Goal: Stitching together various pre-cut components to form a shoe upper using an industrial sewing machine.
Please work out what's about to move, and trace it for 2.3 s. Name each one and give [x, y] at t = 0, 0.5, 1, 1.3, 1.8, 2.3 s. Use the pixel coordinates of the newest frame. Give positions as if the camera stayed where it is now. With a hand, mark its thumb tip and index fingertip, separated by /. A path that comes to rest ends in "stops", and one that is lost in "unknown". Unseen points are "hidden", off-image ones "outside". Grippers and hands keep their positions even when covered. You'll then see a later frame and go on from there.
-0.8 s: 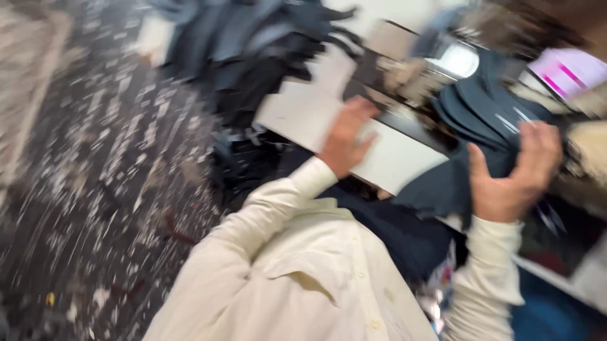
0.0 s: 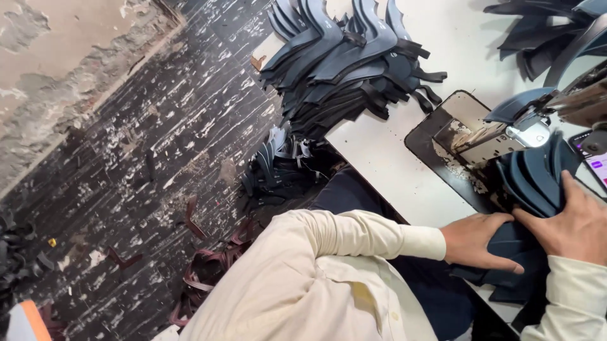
stack of dark blue shoe upper pieces: [529, 204] [540, 230] [566, 237] [578, 250] stops
single dark blue shoe upper piece: hidden hidden hidden outside outside [567, 208]
left hand: [514, 267]/[509, 213] [512, 259]/[518, 224] [472, 230]/[498, 214] [444, 204]/[459, 203] [556, 253]/[575, 221] [563, 172]/[586, 147]
right hand: [516, 211]/[572, 180] [581, 224]/outside outside outside [606, 263]/outside [588, 181]/[606, 169]

